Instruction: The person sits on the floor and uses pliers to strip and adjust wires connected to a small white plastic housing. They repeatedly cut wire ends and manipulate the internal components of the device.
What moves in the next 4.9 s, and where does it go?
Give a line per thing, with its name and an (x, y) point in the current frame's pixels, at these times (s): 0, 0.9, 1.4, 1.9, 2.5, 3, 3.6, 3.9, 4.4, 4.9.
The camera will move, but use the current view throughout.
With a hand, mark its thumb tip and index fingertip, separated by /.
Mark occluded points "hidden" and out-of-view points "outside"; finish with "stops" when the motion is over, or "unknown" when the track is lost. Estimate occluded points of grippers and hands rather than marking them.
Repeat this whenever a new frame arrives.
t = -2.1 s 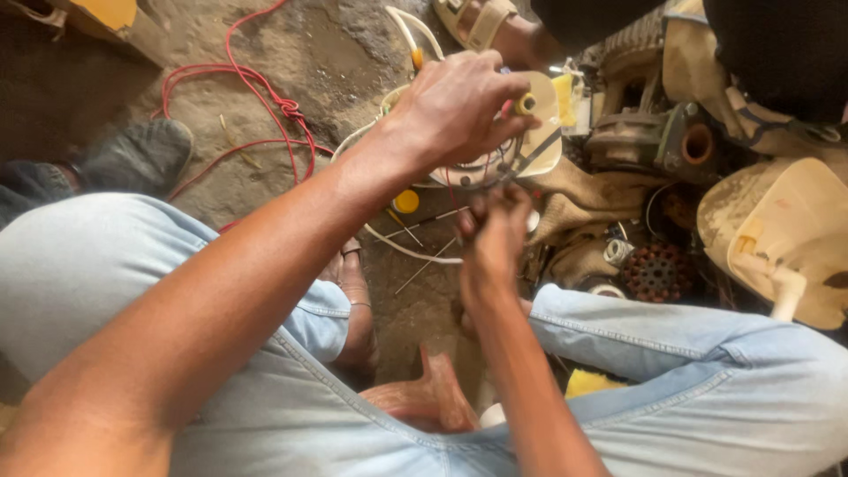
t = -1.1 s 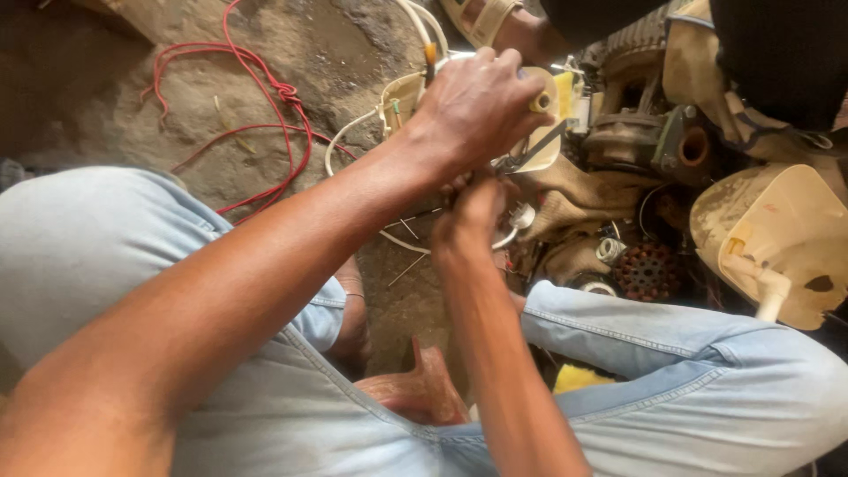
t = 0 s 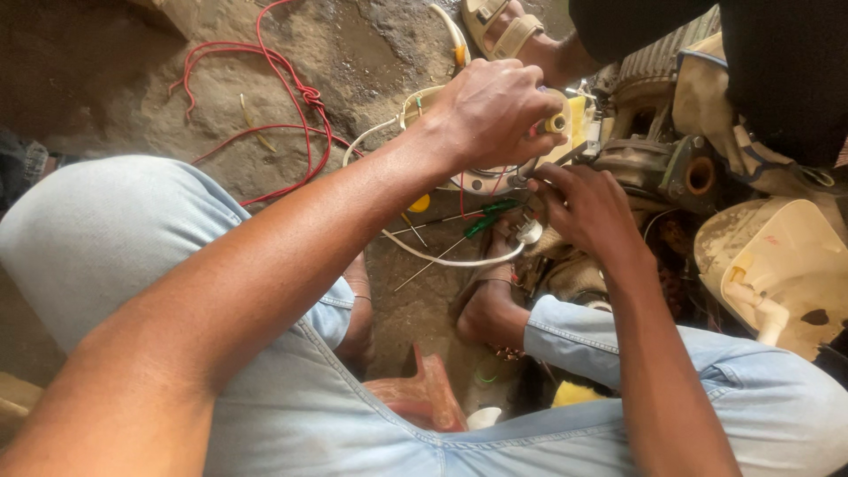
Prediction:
small metal pliers: (530, 182) (535, 201) (531, 181) (525, 183) (528, 180) (542, 187) (529, 185) (533, 200) (538, 199) (538, 183)
right hand: (533, 187)/(539, 175) (530, 218)/(541, 204) (548, 197)/(528, 176) (539, 202)/(519, 182) (522, 190)/(518, 177) (531, 190)/(531, 172) (531, 191)/(527, 184) (516, 187)/(530, 180) (531, 208)/(537, 191) (536, 197)/(539, 183)

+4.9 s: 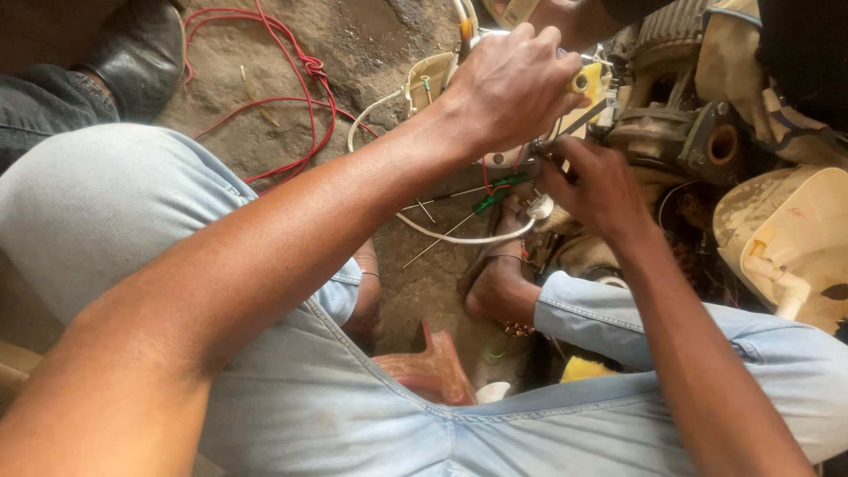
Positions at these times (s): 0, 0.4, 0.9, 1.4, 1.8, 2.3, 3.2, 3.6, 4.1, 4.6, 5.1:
round metal appliance unit with wires and plastic base: (519, 119) (510, 105) (507, 122) (512, 128) (516, 127) (513, 126) (514, 111) (514, 106) (513, 120) (513, 108) (511, 127)
small metal pliers: (546, 154) (538, 166) (546, 154) (541, 159) (548, 190) (542, 181) (541, 167) (514, 164) (546, 161) (537, 162) (542, 186)
left hand: (584, 102)/(549, 78) (586, 116)/(549, 85) (581, 102)/(546, 78) (589, 123)/(540, 105) (586, 172)/(551, 138) (587, 128)/(542, 109) (588, 129)/(546, 98) (596, 108)/(557, 80) (587, 106)/(558, 80) (594, 95)/(544, 81) (582, 110)/(535, 95)
right hand: (544, 168)/(547, 153) (519, 142)/(534, 151) (539, 156)/(541, 150) (534, 168)/(541, 152) (529, 196)/(528, 201) (544, 175)/(529, 187) (538, 169)/(533, 185) (513, 157)/(503, 158) (548, 162)/(554, 163) (534, 164)/(526, 171) (540, 193)/(523, 199)

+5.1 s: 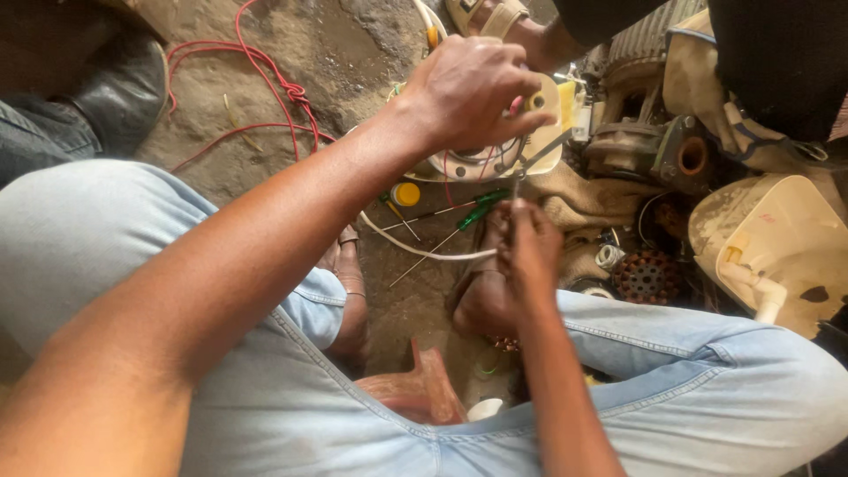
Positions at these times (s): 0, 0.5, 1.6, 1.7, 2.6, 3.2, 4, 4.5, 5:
round metal appliance unit with wires and plastic base: (484, 139) (480, 141) (482, 134) (478, 138) (498, 121) (515, 150) (519, 139) (508, 146) (501, 154)
small metal pliers: (517, 193) (519, 177) (516, 185) (513, 184) (523, 188) (530, 191) (530, 192) (527, 191) (539, 191)
left hand: (548, 121)/(504, 108) (550, 125)/(507, 112) (547, 122)/(505, 111) (547, 124)/(508, 112) (567, 128)/(531, 105) (573, 137)/(543, 118) (577, 136)/(544, 120) (565, 142)/(535, 124) (563, 154)/(541, 130)
right hand: (515, 201)/(499, 207) (511, 174)/(520, 198) (521, 193)/(509, 209) (520, 187)/(516, 202) (498, 175)/(491, 162) (538, 202)/(537, 190) (530, 195)/(529, 191) (527, 194)/(522, 192) (532, 198)/(522, 190)

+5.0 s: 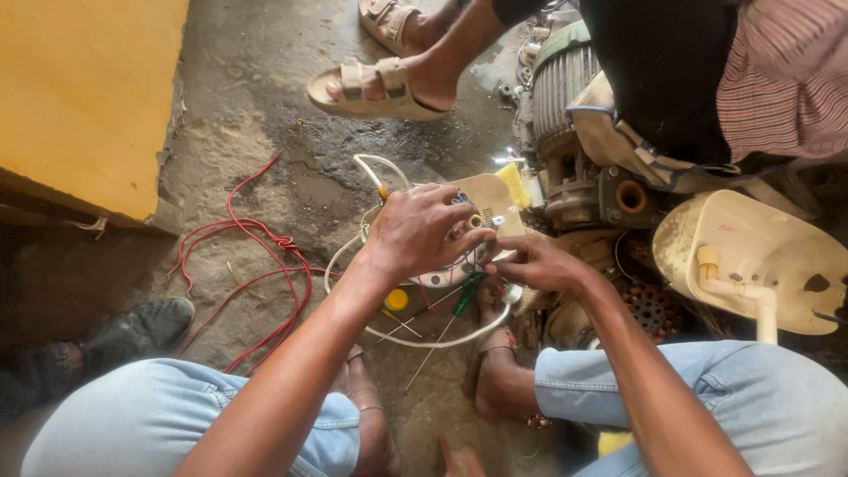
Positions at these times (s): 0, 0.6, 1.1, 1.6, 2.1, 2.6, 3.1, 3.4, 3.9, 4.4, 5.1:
round metal appliance unit with wires and plastic base: (440, 249) (437, 244) (429, 232) (433, 235) (443, 244) (452, 247) (451, 246) (453, 249) (446, 250) (455, 252) (454, 245)
small metal pliers: (493, 261) (471, 277) (466, 286) (467, 236) (476, 256) (482, 267) (481, 300) (475, 288) (465, 286) (473, 276) (474, 272)
left hand: (488, 235)/(467, 220) (479, 238)/(459, 221) (472, 221)/(445, 209) (469, 206)/(439, 207) (474, 212)/(449, 210) (486, 226)/(469, 209) (482, 233)/(463, 218) (479, 235)/(469, 220) (488, 235)/(463, 221) (499, 245)/(473, 226) (496, 238)/(473, 220)
right hand: (488, 270)/(480, 263) (470, 286)/(465, 265) (474, 274)/(468, 249) (473, 246)/(468, 236) (480, 258)/(478, 259) (480, 270)/(474, 277) (471, 279)/(478, 302) (474, 276)/(481, 304) (473, 280)/(479, 300) (481, 259)/(482, 266) (492, 230)/(496, 237)

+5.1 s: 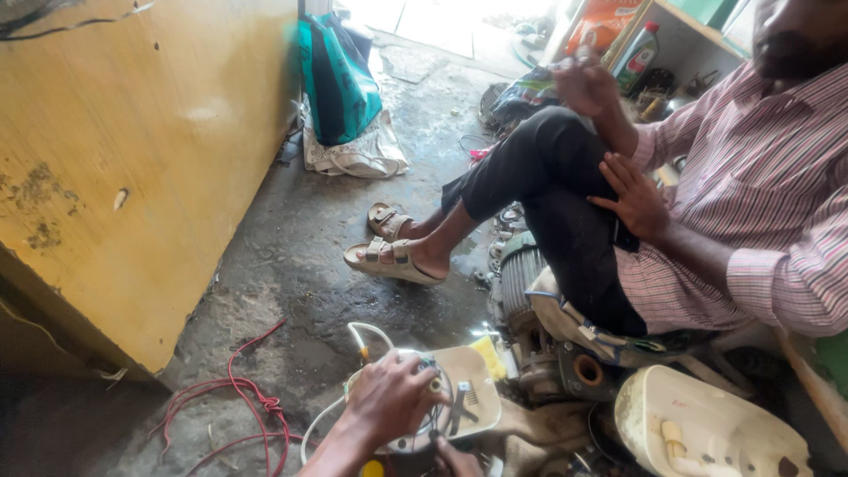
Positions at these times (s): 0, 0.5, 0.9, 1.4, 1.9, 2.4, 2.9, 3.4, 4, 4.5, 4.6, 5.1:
round metal appliance unit with wires and plastic base: (411, 405) (398, 402) (398, 402) (402, 405) (402, 408) (396, 387) (400, 401) (397, 402) (400, 401) (400, 394) (400, 398) (401, 408)
small metal pliers: (437, 441) (438, 436) (438, 432) (432, 424) (414, 445) (422, 413) (427, 438) (416, 439) (416, 436) (434, 409) (430, 418) (419, 441)
left hand: (445, 400)/(428, 384) (442, 400)/(423, 386) (437, 389)/(415, 380) (437, 387)/(417, 376) (433, 405)/(422, 389) (431, 376)/(410, 367) (433, 394)/(411, 378) (430, 394)/(415, 380) (434, 392)/(414, 377) (429, 370)/(406, 365) (430, 379)/(409, 367) (429, 401)/(417, 383)
right hand: (453, 398)/(458, 406) (430, 437)/(411, 449) (444, 430)/(440, 461) (435, 424)/(444, 452) (418, 447)/(414, 476) (427, 420)/(409, 432) (424, 429)/(423, 458) (418, 436)/(426, 462) (421, 436)/(418, 460) (433, 412)/(424, 430) (432, 421)/(428, 443) (420, 439)/(427, 470)

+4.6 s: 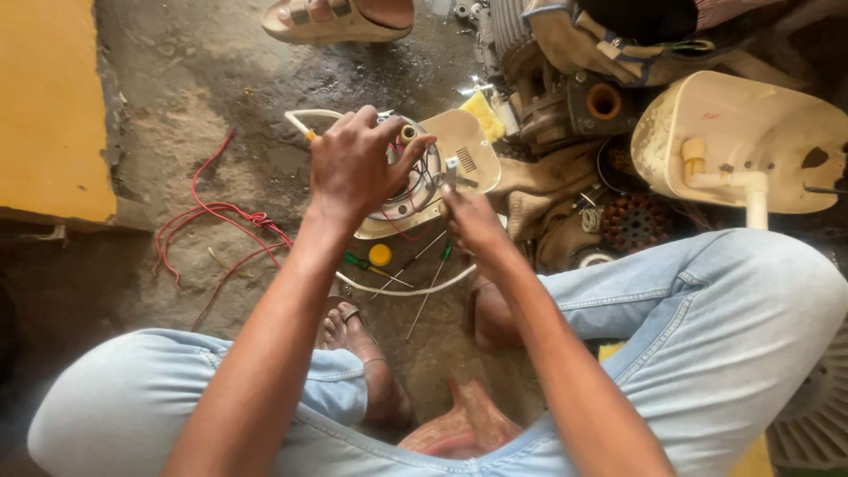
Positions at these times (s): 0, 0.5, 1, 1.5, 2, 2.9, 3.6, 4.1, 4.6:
small metal pliers: (444, 187) (436, 213) (431, 216) (427, 215) (433, 201) (421, 184) (658, 227) (799, 144) (755, 177)
cream plastic cover with pipe: (738, 142) (738, 142) (738, 142) (738, 142) (738, 142) (738, 142) (738, 142) (738, 142) (787, 150)
left hand: (430, 140)/(400, 133) (433, 167)/(415, 149) (440, 166)/(414, 152) (437, 161)/(417, 154) (434, 141)/(411, 133) (414, 135)/(385, 140) (418, 138)/(387, 134) (383, 156)/(366, 144) (393, 155)/(372, 150)
right hand: (447, 190)/(447, 213) (436, 211)/(450, 238) (436, 213)/(444, 239) (436, 213)/(420, 233) (438, 198)/(429, 216) (425, 183)/(412, 189) (665, 251)/(649, 251) (796, 155)/(788, 142) (747, 191)/(747, 179)

